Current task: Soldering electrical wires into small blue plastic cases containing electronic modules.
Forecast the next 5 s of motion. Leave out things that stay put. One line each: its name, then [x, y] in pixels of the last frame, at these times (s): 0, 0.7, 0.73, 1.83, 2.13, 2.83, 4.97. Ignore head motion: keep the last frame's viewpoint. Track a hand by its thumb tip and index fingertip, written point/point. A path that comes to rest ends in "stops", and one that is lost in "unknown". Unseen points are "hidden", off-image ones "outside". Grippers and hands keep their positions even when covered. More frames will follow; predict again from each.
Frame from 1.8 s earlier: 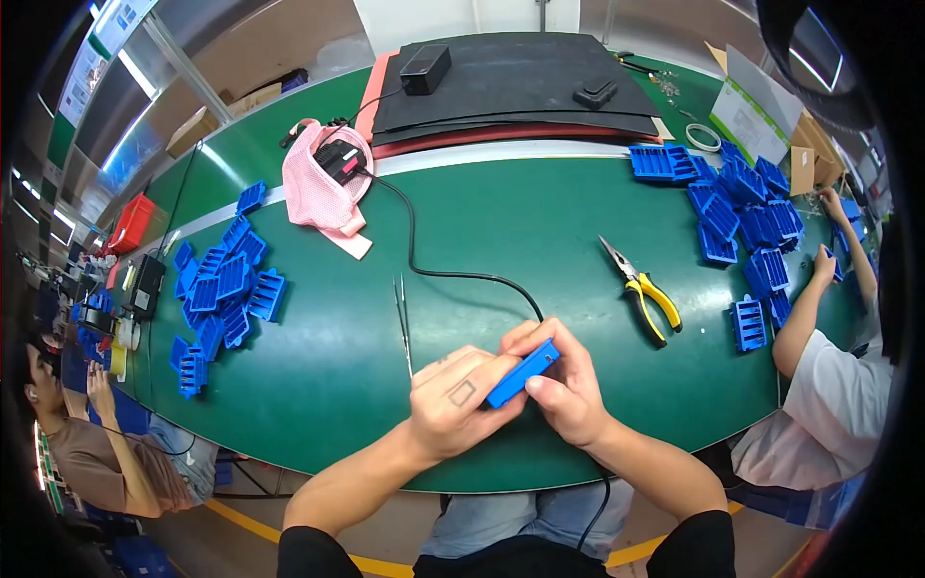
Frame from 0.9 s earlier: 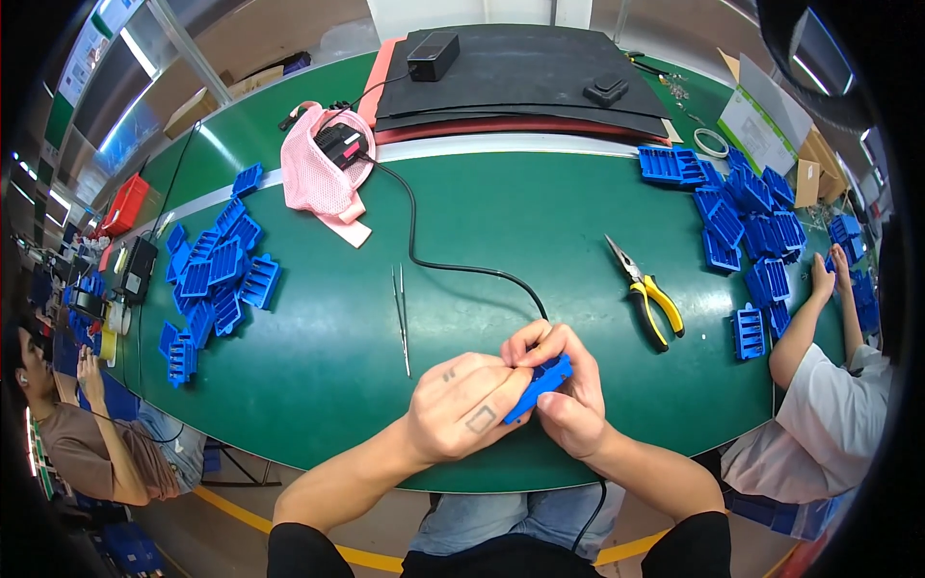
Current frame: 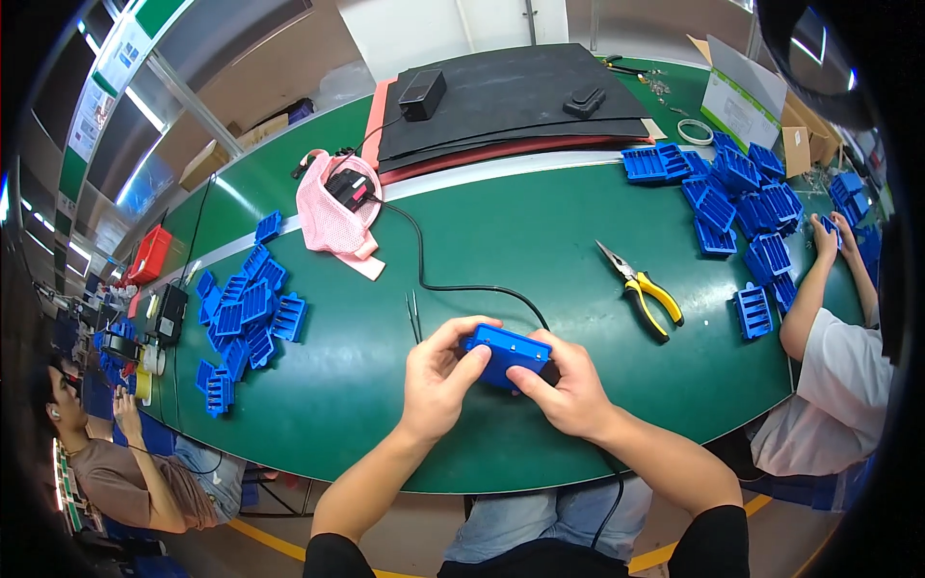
blue plastic battery case: [507, 355] [507, 357] [507, 357] [511, 363] [518, 356] [518, 358] [258, 281]
yellow-handled needle-nose pliers: [639, 288] [639, 288] [639, 288] [639, 288] [639, 288] [639, 288] [623, 276]
left hand: [491, 354]/[494, 324] [485, 350]/[493, 330] [485, 350]/[493, 330] [480, 369]/[499, 353] [502, 360]/[508, 314] [527, 384]/[522, 307] [744, 330]/[734, 295]
right hand: [509, 374]/[520, 367] [506, 379]/[515, 370] [506, 379]/[515, 370] [504, 385]/[516, 367] [513, 376]/[522, 355] [520, 384]/[536, 369] [612, 289]/[624, 274]

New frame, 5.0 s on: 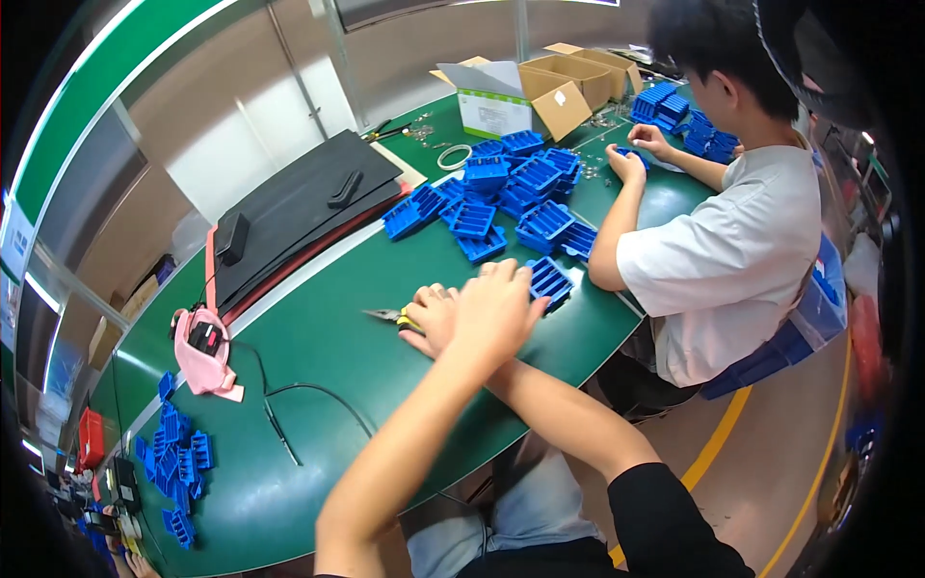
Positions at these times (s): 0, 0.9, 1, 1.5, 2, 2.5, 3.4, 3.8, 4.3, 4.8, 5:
blue plastic battery case: [546, 283] [275, 405] [270, 402] [265, 406] [242, 404] [242, 408] [243, 409] [243, 408] [247, 395] [250, 404] [248, 403]
yellow-handled needle-nose pliers: [409, 319] [392, 317] [350, 337] [327, 374] [324, 418] [322, 419] [323, 420] [321, 421] [331, 424] [317, 422] [324, 422]
left hand: [546, 302]/[520, 280] [309, 402]/[299, 381] [301, 403]/[288, 388] [294, 408]/[282, 386] [273, 402]/[258, 382] [273, 403]/[260, 383] [274, 402]/[261, 384] [274, 402]/[262, 384] [278, 405]/[281, 390] [290, 398]/[268, 374] [288, 396]/[264, 374]
right hand: [412, 332]/[418, 315] [392, 324]/[394, 327] [358, 341]/[350, 343] [340, 383]/[337, 390] [341, 432]/[345, 435] [339, 432]/[339, 437] [340, 432]/[343, 438] [334, 433]/[349, 439] [344, 430]/[367, 443] [336, 431]/[333, 435] [344, 435]/[343, 436]

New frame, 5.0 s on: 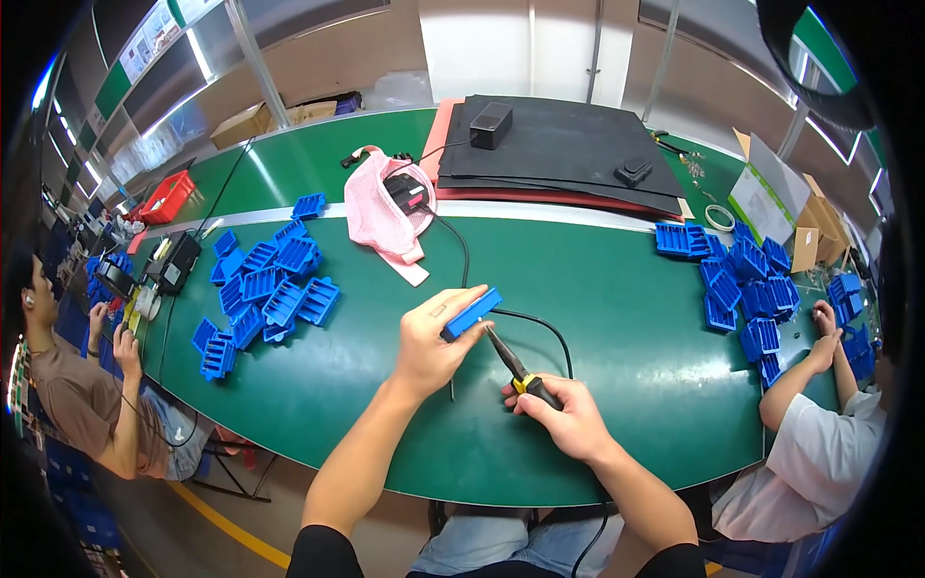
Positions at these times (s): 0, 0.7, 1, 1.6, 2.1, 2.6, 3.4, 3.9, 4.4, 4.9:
blue plastic battery case: [471, 314] [472, 317] [475, 319] [481, 321] [477, 318] [481, 321] [484, 326] [456, 309] [479, 322] [520, 361]
yellow-handled needle-nose pliers: [525, 381] [523, 385] [523, 387] [522, 390] [522, 389] [516, 399] [517, 404] [521, 402] [591, 339] [576, 339]
left hand: [487, 324]/[485, 286] [486, 326]/[481, 305] [482, 325]/[482, 309] [484, 325]/[485, 309] [484, 323]/[483, 303] [491, 329]/[491, 299] [493, 335]/[496, 307] [473, 316]/[471, 294] [490, 332]/[486, 305] [517, 362]/[522, 335]
right hand: [519, 400]/[509, 397] [517, 405]/[507, 399] [515, 405]/[506, 400] [513, 405]/[517, 415] [516, 409]/[518, 414] [512, 419]/[508, 419] [511, 421]/[518, 429] [516, 423]/[517, 415] [582, 353]/[580, 355] [539, 377]/[552, 358]

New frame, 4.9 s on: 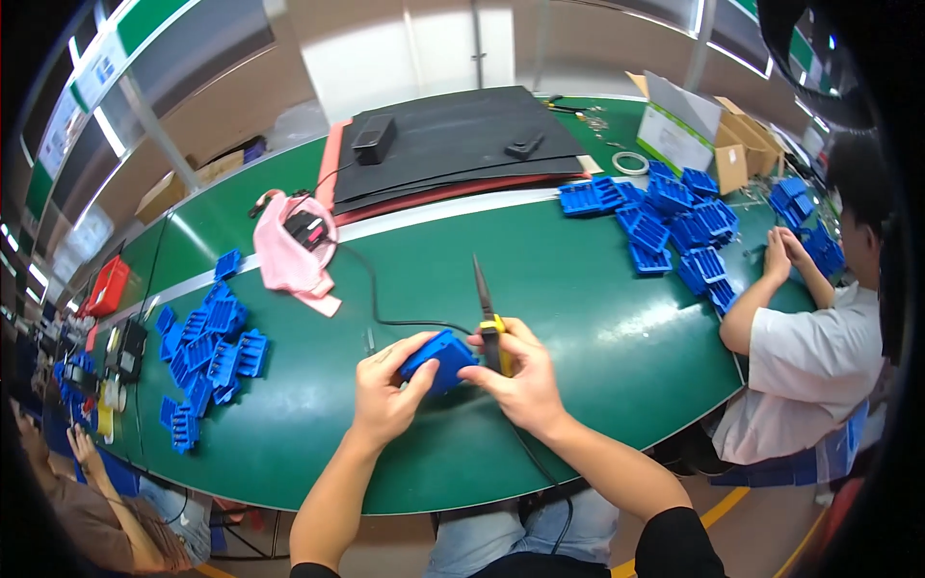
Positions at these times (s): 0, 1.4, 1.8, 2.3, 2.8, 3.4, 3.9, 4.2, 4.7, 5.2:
blue plastic battery case: [439, 363] [458, 378] [462, 388] [447, 372] [382, 349] [371, 348] [376, 348] [390, 350] [453, 377] [461, 389]
yellow-handled needle-nose pliers: [491, 327] [479, 341] [480, 347] [500, 322] [490, 345] [455, 391] [492, 346] [538, 323] stops
left hand: [435, 365]/[434, 338] [435, 393]/[444, 357] [431, 401]/[442, 371] [450, 399]/[441, 351] [404, 360]/[384, 334] [393, 345]/[388, 315] [403, 349]/[385, 323] [417, 357]/[399, 324] [457, 383]/[447, 349] [446, 393]/[445, 368]
right hand: [464, 374]/[472, 351] [471, 376]/[476, 356] [474, 382]/[477, 362] [490, 351]/[482, 347] [483, 370]/[485, 377] [450, 414]/[444, 413] [490, 368]/[494, 361] [537, 347]/[549, 337] [455, 404]/[463, 361] [464, 409]/[466, 380]

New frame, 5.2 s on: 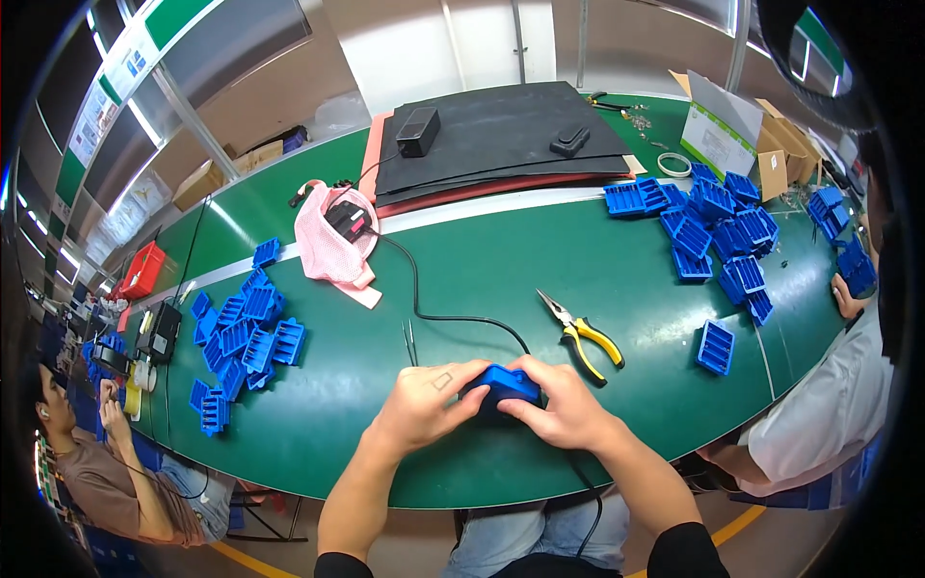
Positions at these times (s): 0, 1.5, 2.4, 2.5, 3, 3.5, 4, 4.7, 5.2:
blue plastic battery case: [500, 389] [510, 372] [510, 377] [510, 377] [508, 377] [505, 386] [500, 406] [504, 377] [508, 381]
left hand: [485, 392]/[486, 367] [490, 390]/[492, 366] [482, 374]/[495, 359] [483, 375]/[496, 361] [486, 374]/[495, 360] [486, 384]/[498, 369] [479, 404]/[495, 388] [510, 394]/[501, 381] [514, 395]/[510, 381]
right hand: [502, 409]/[506, 380] [515, 397]/[518, 372] [499, 395]/[502, 379] [501, 395]/[502, 380] [496, 397]/[501, 384] [493, 403]/[507, 387] [497, 415]/[512, 397] [524, 372]/[513, 361] [526, 375]/[514, 365]

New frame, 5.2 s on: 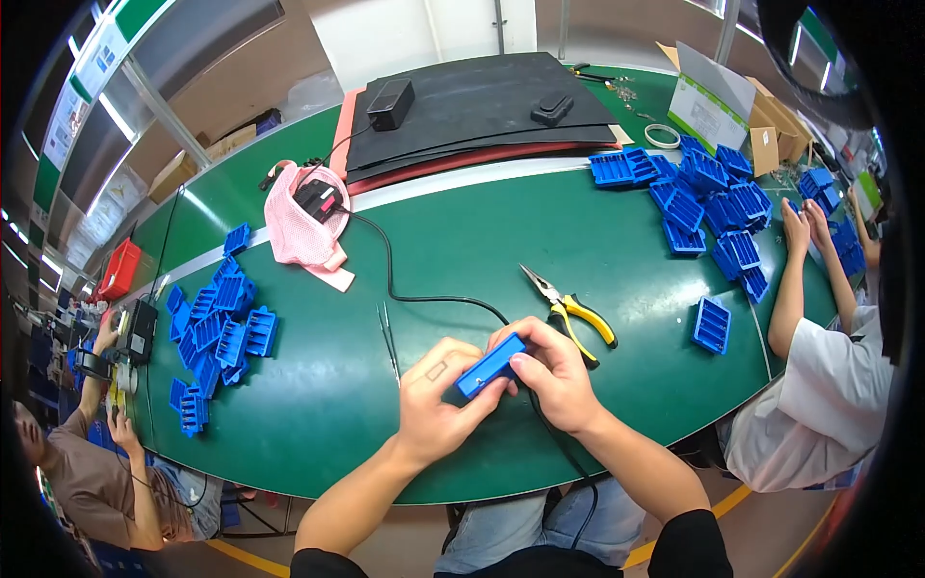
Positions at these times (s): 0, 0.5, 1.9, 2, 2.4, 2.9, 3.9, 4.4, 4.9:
blue plastic battery case: [491, 366] [494, 371] [469, 355] [472, 362] [473, 356] [481, 367] [481, 374] [466, 355] [466, 363]
left hand: [499, 381]/[494, 366] [503, 385]/[496, 372] [468, 370]/[459, 346] [472, 371]/[467, 350] [471, 365]/[466, 341] [478, 389]/[474, 369] [490, 379]/[497, 348] [478, 369]/[460, 331] [471, 368]/[459, 344]
right hand: [511, 359]/[498, 348] [510, 364]/[498, 353] [502, 371]/[496, 312] [499, 369]/[490, 321] [496, 365]/[487, 342] [488, 379]/[487, 358] [503, 367]/[481, 353] [482, 371]/[480, 350] [474, 386]/[477, 371]

